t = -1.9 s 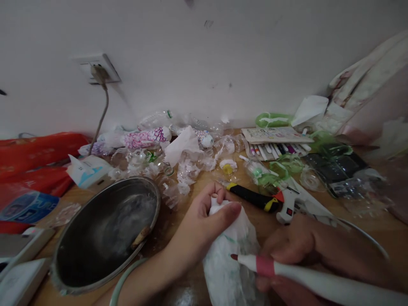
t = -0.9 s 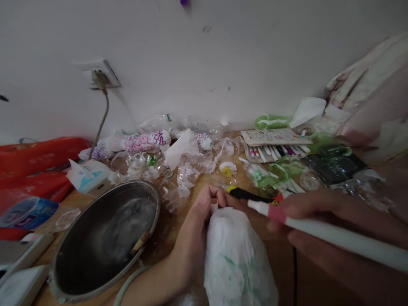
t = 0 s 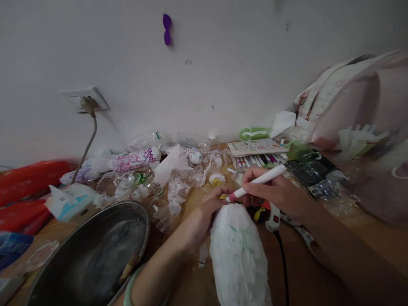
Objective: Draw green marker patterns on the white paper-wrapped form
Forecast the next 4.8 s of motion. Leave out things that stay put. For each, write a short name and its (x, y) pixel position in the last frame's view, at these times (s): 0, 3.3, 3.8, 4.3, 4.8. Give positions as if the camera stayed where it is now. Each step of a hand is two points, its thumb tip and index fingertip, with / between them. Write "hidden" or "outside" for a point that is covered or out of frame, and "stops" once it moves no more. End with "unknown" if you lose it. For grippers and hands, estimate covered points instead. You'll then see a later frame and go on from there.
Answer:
white paper-wrapped form: (238, 257) (233, 237) (233, 237) (235, 257) (230, 257)
white marker with pink tip: (256, 183) hidden (319, 192) hidden hidden
white marker with green tip: hidden (255, 157) (286, 248) (276, 193) (270, 202)
right hand: (239, 189)/(246, 191) (267, 162)/(264, 163) (284, 277)/(265, 242) (269, 185)/(265, 202) (258, 205)/(254, 212)

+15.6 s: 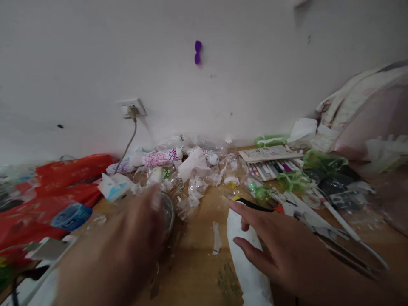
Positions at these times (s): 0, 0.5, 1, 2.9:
white paper-wrapped form: (247, 255) (247, 251) (247, 246) (236, 250)
white marker with yellow tip: hidden (292, 234) (292, 254) (260, 261)
right hand: (242, 237)/(226, 214) (275, 225)/(271, 218) (277, 247)/(270, 238) (258, 258)/(250, 265)

